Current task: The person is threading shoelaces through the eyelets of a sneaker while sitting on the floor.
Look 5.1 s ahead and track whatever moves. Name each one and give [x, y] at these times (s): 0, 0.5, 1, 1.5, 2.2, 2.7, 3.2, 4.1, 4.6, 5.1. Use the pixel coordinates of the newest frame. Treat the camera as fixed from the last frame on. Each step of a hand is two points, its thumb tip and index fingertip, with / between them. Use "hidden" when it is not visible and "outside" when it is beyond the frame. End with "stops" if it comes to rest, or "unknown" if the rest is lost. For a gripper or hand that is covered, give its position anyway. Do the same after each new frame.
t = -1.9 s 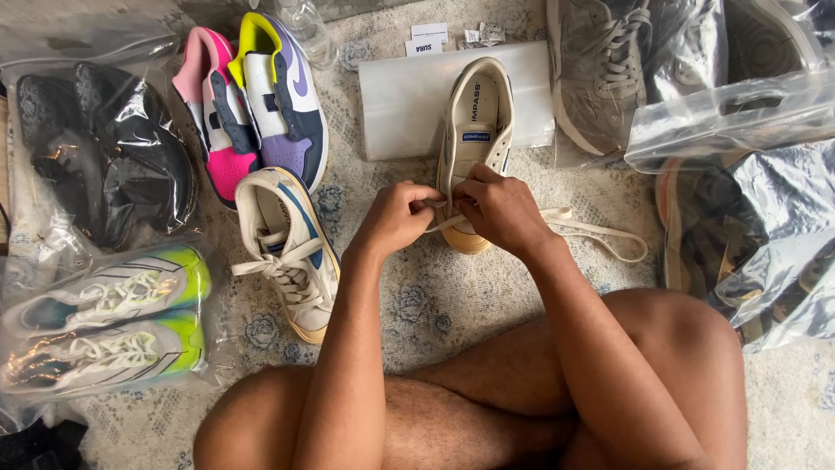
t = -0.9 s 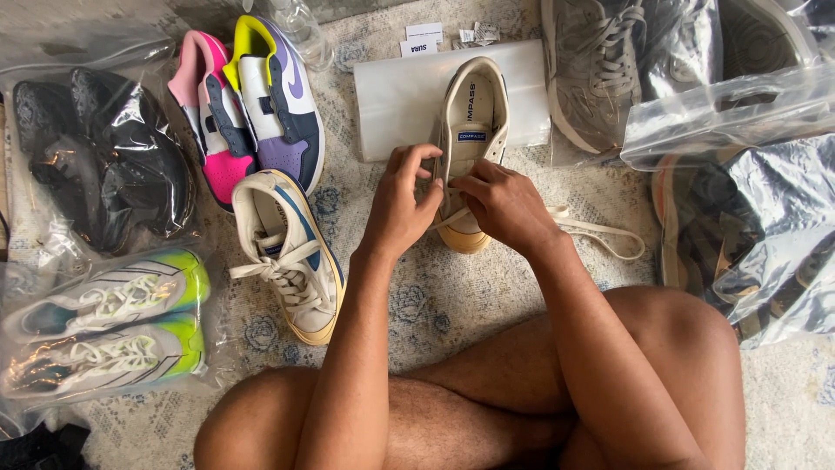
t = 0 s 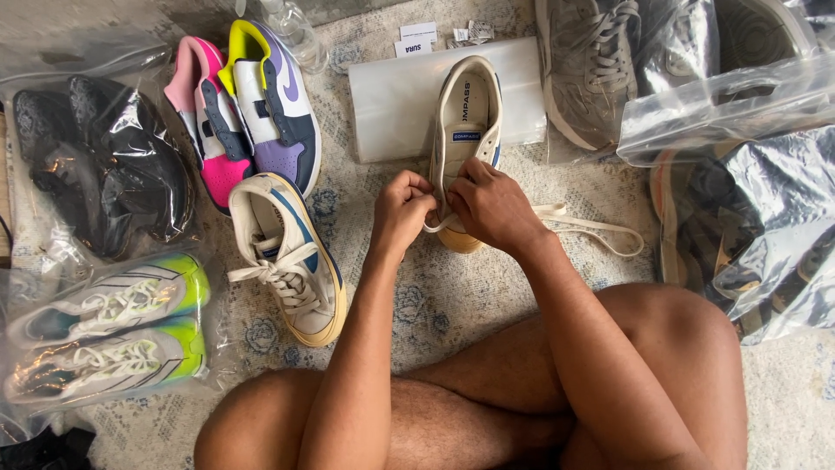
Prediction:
cream flat shoelace: [558, 222] [506, 211] [481, 255] [486, 272] [483, 271] [476, 243] [477, 252] [487, 233] [489, 245] [490, 245]
left hand: [432, 206]/[433, 194] [427, 173]/[426, 164] [437, 190]/[422, 178] [446, 205]/[441, 187] [460, 187]/[455, 184] [459, 134]/[466, 140] [437, 128]/[445, 127] [473, 154]/[474, 153] [452, 146]/[457, 156] [426, 132]/[432, 138]
right hand: [449, 198]/[464, 202] [509, 185]/[508, 178] [480, 248]/[478, 236] [485, 209]/[489, 184] [470, 203]/[479, 198] [465, 199]/[476, 195] [455, 203]/[460, 196] [469, 166]/[467, 170] [481, 211]/[495, 202] [481, 215]/[496, 208]

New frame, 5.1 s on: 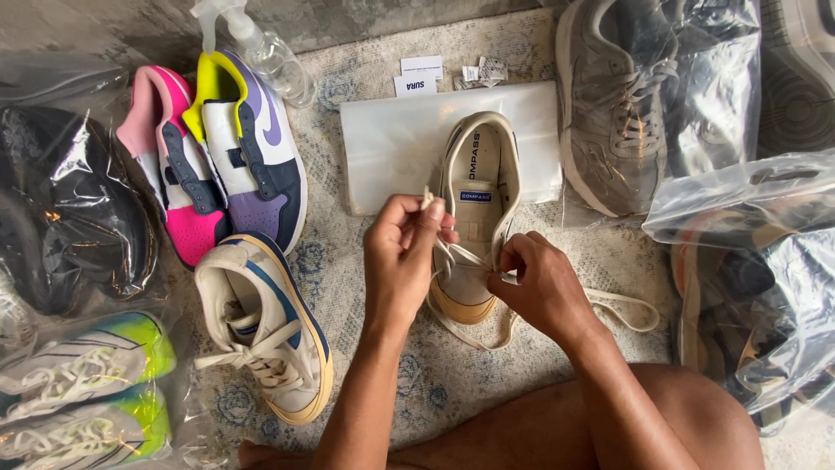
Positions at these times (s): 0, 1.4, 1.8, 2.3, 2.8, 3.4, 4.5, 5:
cream flat shoelace: [505, 332] [510, 321] [509, 321] [508, 319] [515, 322] stops
left hand: [437, 205]/[443, 208] [499, 231]/[491, 209] [486, 269]/[468, 252] [495, 262]/[469, 282] [453, 272]/[444, 273] [458, 267]/[445, 277] [463, 258]/[453, 273] [472, 261]/[454, 265]
right hand: [491, 281]/[508, 274] [490, 227]/[484, 230] [495, 217]/[492, 223] [491, 213]/[488, 218] [494, 208]/[489, 219] [495, 212]/[491, 218] [493, 212]/[487, 214] [508, 203]/[499, 209]

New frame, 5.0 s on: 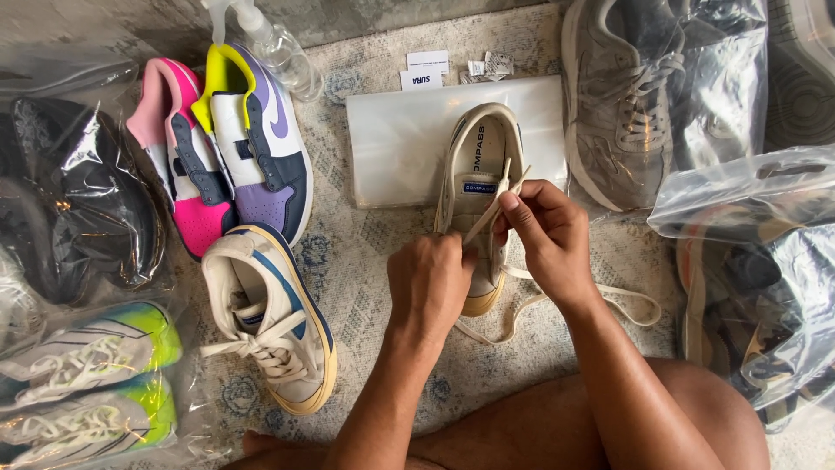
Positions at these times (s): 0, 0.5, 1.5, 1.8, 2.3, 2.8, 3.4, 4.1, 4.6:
left hand: [473, 255]/[455, 259] [473, 251]/[457, 263] [476, 245]/[466, 259] [479, 252]/[470, 261] [488, 269]/[496, 265] [489, 266]/[495, 264] [489, 268]/[486, 258] [482, 262]/[481, 249] [486, 242]/[477, 251]
right hand: [509, 197]/[500, 203] [502, 199]/[494, 204] [485, 277]/[517, 256] [489, 271]/[517, 251] [508, 274]/[513, 274] [505, 277]/[522, 276] [499, 284]/[512, 270] [495, 274]/[512, 274] [500, 281]/[514, 268]

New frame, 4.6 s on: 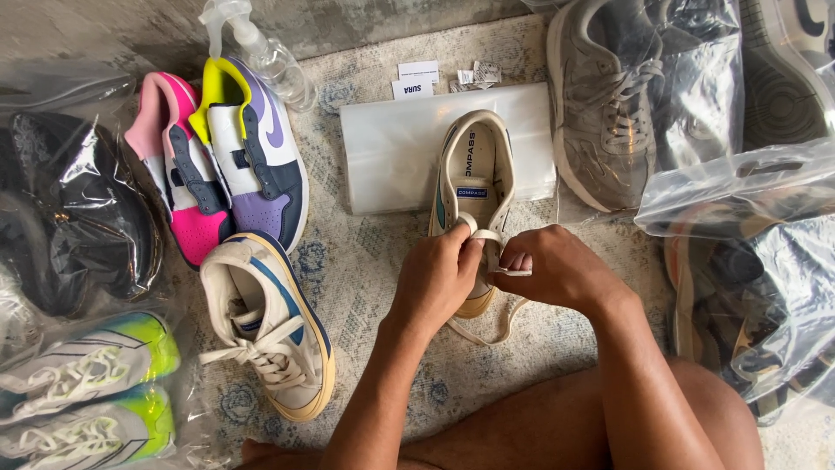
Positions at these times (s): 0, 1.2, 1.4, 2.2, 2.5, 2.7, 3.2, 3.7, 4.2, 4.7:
left hand: [480, 244]/[472, 254] [459, 253]/[470, 210] [475, 243]/[477, 218] [483, 212]/[487, 202] [493, 223]/[490, 189] [461, 263]/[433, 223] [452, 268]/[437, 250] [482, 234]/[460, 171] [453, 202]/[459, 194] [484, 223]/[480, 217]
right hand: [495, 282]/[508, 270] [488, 232]/[481, 235] [489, 231]/[481, 235] [485, 224]/[486, 220] [470, 230]/[475, 234] [479, 223]/[485, 224] [507, 197]/[514, 205] [487, 222]/[495, 221] [483, 225]/[465, 211] [477, 231]/[495, 179]

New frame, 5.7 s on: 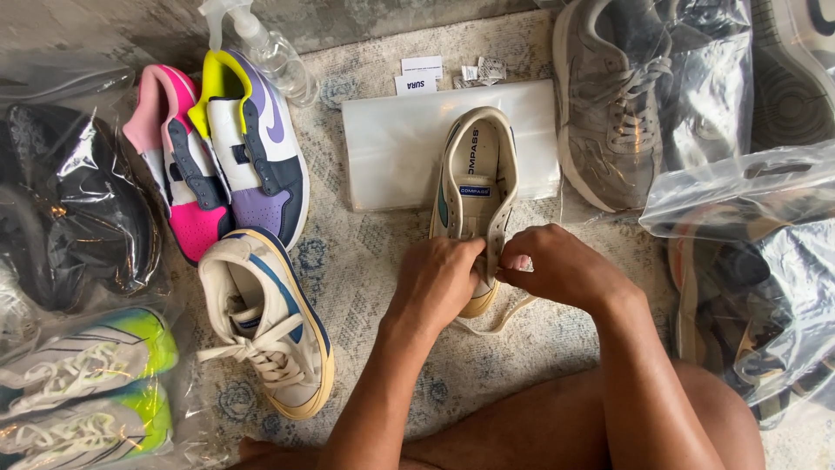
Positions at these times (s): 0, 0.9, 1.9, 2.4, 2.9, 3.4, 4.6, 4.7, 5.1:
cream Compass sneaker: [472, 210] [473, 211] [477, 206] [471, 213] [475, 214] [475, 214] [475, 214] [475, 214] [478, 230]
cream flat shoelace: [511, 311] [512, 310] [512, 311] [521, 304] [525, 303] [521, 306] [521, 323] [522, 324] [561, 325]
left hand: [472, 270]/[477, 263] [479, 267]/[476, 264] [478, 216]/[489, 200] [468, 250]/[451, 216] [479, 249]/[481, 222] [486, 229]/[481, 213] [513, 217]/[469, 163] [453, 189]/[422, 185] [465, 250]/[440, 216]
right hand: [510, 277]/[504, 275] [484, 278]/[509, 277] [475, 242]/[470, 240] [526, 195]/[522, 188] [526, 198]/[519, 194] [513, 205]/[514, 195] [515, 200]/[514, 203] [520, 194]/[518, 200] [476, 234]/[482, 229]

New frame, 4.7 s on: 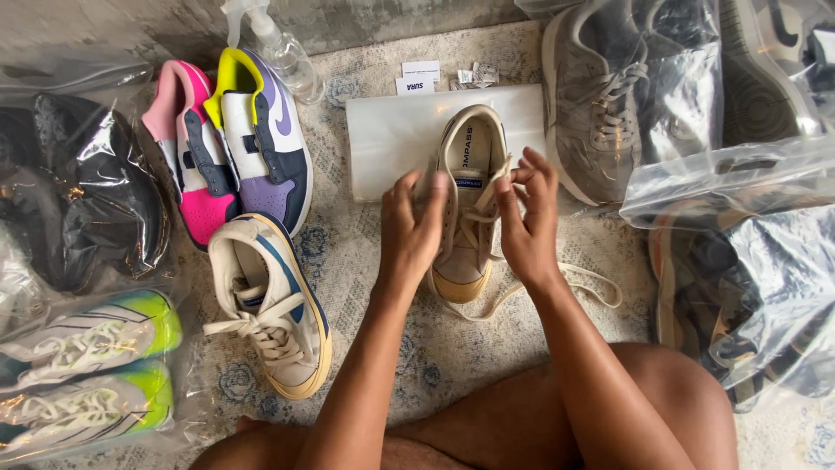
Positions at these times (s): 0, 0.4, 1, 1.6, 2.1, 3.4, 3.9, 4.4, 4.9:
cream Compass sneaker: [467, 202] [469, 214] [470, 228] [472, 262] [463, 253] [463, 271] [460, 281] [463, 263] [462, 260]
cream flat shoelace: [506, 294] [543, 298] [542, 314] [549, 312] [538, 300] [481, 280] [474, 284] [478, 275] [484, 271]
left hand: [443, 170]/[418, 174] [457, 231]/[434, 205] [452, 239]/[433, 207] [487, 308]/[450, 264] [459, 299]/[435, 245] [473, 315]/[470, 306] [469, 313]/[473, 301] [471, 298]/[448, 277] [476, 280]/[453, 278]
right hand: [504, 176]/[502, 183] [466, 216]/[471, 212] [466, 235]/[471, 225] [478, 274]/[481, 268] [468, 264]/[469, 260] [498, 256]/[495, 247] [503, 259]/[501, 245] [495, 262]/[483, 251] [492, 269]/[480, 261]

